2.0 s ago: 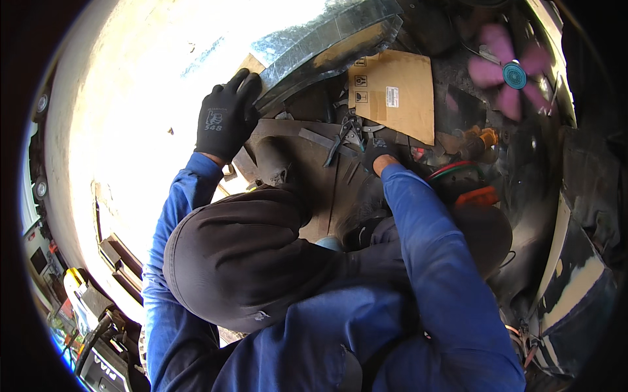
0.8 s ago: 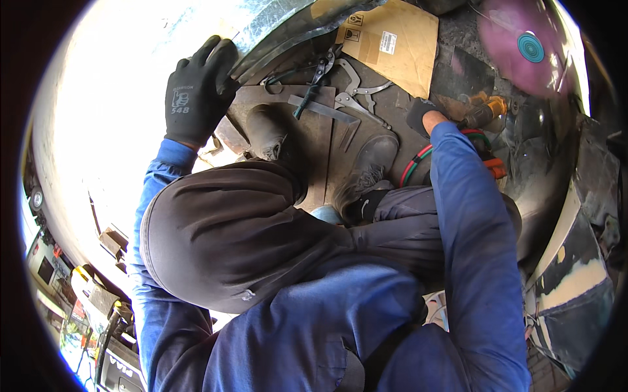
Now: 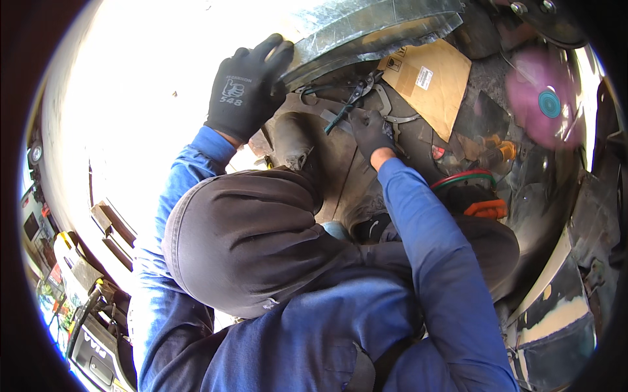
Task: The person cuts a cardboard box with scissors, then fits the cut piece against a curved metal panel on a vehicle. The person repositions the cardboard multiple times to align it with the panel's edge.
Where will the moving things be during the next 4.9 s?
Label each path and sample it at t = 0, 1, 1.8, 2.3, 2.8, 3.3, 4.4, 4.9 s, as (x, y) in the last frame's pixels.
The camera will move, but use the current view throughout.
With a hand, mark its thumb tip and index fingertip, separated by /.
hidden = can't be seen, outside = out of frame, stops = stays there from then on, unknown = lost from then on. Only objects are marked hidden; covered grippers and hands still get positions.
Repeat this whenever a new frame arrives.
teal-handled pointed scribe: hidden (358, 98) (363, 115) (369, 61) (355, 42) (332, 33) (332, 42) (424, 170)
left hand: (276, 80)/(291, 49) (275, 85)/(289, 54) (278, 80)/(294, 46) (281, 82)/(299, 46) (282, 81)/(299, 44) (276, 81)/(298, 42) (283, 79)/(302, 49) (284, 70)/(292, 40)
right hand: (350, 116)/(362, 120) (356, 111)/(364, 101) (363, 122)/(366, 105) (383, 84)/(371, 51) (355, 59)/(350, 30) (320, 41)/(318, 21) (331, 50)/(331, 33) (426, 192)/(415, 151)

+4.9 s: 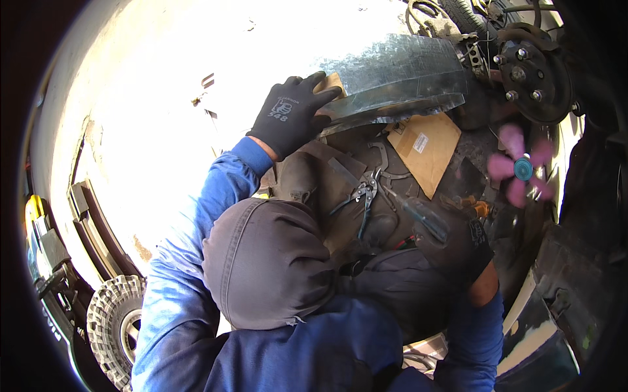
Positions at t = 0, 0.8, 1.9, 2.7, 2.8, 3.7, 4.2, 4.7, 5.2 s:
tapered cardboard template piece: (331, 83) (444, 259) (303, 120) hidden hidden hidden hidden hidden hidden
left hand: (319, 116)/(333, 92) (399, 264)/(421, 249) (289, 146)/(281, 139) unknown
right hand: (420, 234)/(416, 202) (393, 219)/(394, 201) (329, 252)/(327, 231) (500, 345)/(492, 321) (494, 349)/(483, 329) unknown

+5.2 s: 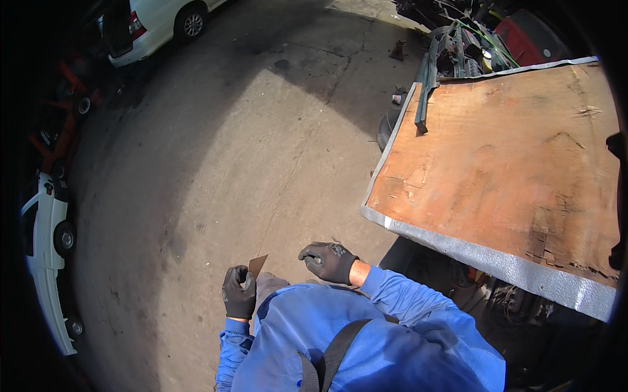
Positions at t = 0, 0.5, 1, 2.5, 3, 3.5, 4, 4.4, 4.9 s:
tapered cardboard template piece: (257, 265) (280, 98) (341, 29) (454, 11) (481, 17) (492, 27) (496, 45) (506, 59) (508, 65)
teal-handled pointed scribe: (363, 256) (378, 134) (381, 60) (445, 10) (462, 10) (473, 16) hidden hidden hidden
left hand: (250, 274)/(247, 272) (270, 100)/(269, 98) (336, 28)/(335, 29) (363, 29)/(360, 29) (429, 17)/(428, 19) (472, 33)/(474, 36) (501, 54)/(502, 56) (513, 62)/(516, 63) (517, 67)/(521, 69)
right hand: (306, 262)/(302, 259) (291, 129)/(293, 125) (343, 45)/(357, 40) (443, 8)/(451, 14) (469, 12)/(475, 17) (479, 19)/(483, 24) (487, 33)/(488, 35) (500, 49)/(500, 52) (500, 54)/(501, 57)

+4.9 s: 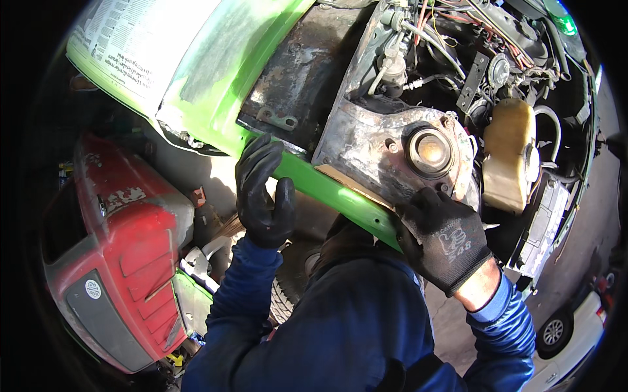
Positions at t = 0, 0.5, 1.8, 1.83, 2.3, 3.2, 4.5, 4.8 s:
tapered cardboard template piece: (351, 184) (348, 186) (368, 198) (366, 199) (358, 194) (354, 191) (343, 190) (342, 191)
teal-handled pointed scribe: hidden (484, 214) (458, 256) (456, 257) hidden hidden hidden hidden
left hand: (284, 176)/(275, 153) (310, 187)/(319, 165) (299, 178)/(316, 169) (299, 179)/(316, 170) (329, 198)/(320, 177) (346, 205)/(324, 181) (326, 200)/(301, 173) (322, 196)/(302, 184)
right hand: (406, 230)/(404, 213) (395, 222)/(392, 206) (440, 254)/(432, 240) (439, 255)/(433, 241) (428, 247)/(421, 224) (408, 231)/(401, 212) (394, 222)/(389, 205) (398, 224)/(388, 206)

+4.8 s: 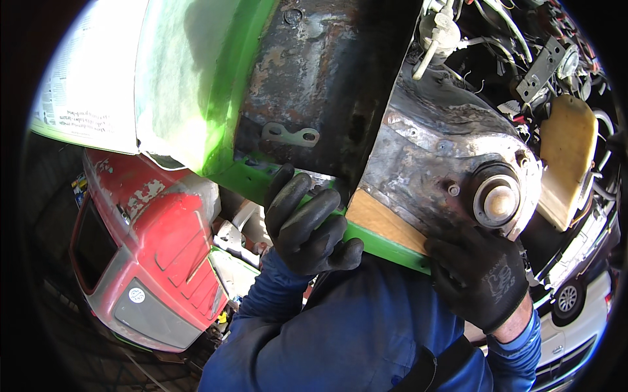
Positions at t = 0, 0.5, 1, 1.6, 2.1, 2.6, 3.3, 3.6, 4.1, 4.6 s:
tapered cardboard template piece: (384, 220) (383, 220) (382, 220) (382, 220) (380, 219) (375, 214) (370, 202) (373, 192) (374, 182) (375, 192)
left hand: (362, 241)/(337, 224) (360, 237)/(335, 224) (359, 238)/(336, 224) (359, 238)/(335, 223) (358, 236)/(336, 222) (360, 232)/(338, 217) (345, 205)/(342, 203) (331, 205)/(332, 201) (317, 198)/(321, 199) (315, 192)/(319, 184)
right hand: (443, 264)/(435, 247) (442, 266)/(434, 247) (442, 267)/(433, 248) (440, 266)/(433, 248) (439, 266)/(424, 239) (411, 259)/(410, 226) (403, 236)/(400, 212) (405, 223)/(400, 204) (417, 210)/(400, 198) (407, 233)/(426, 215)

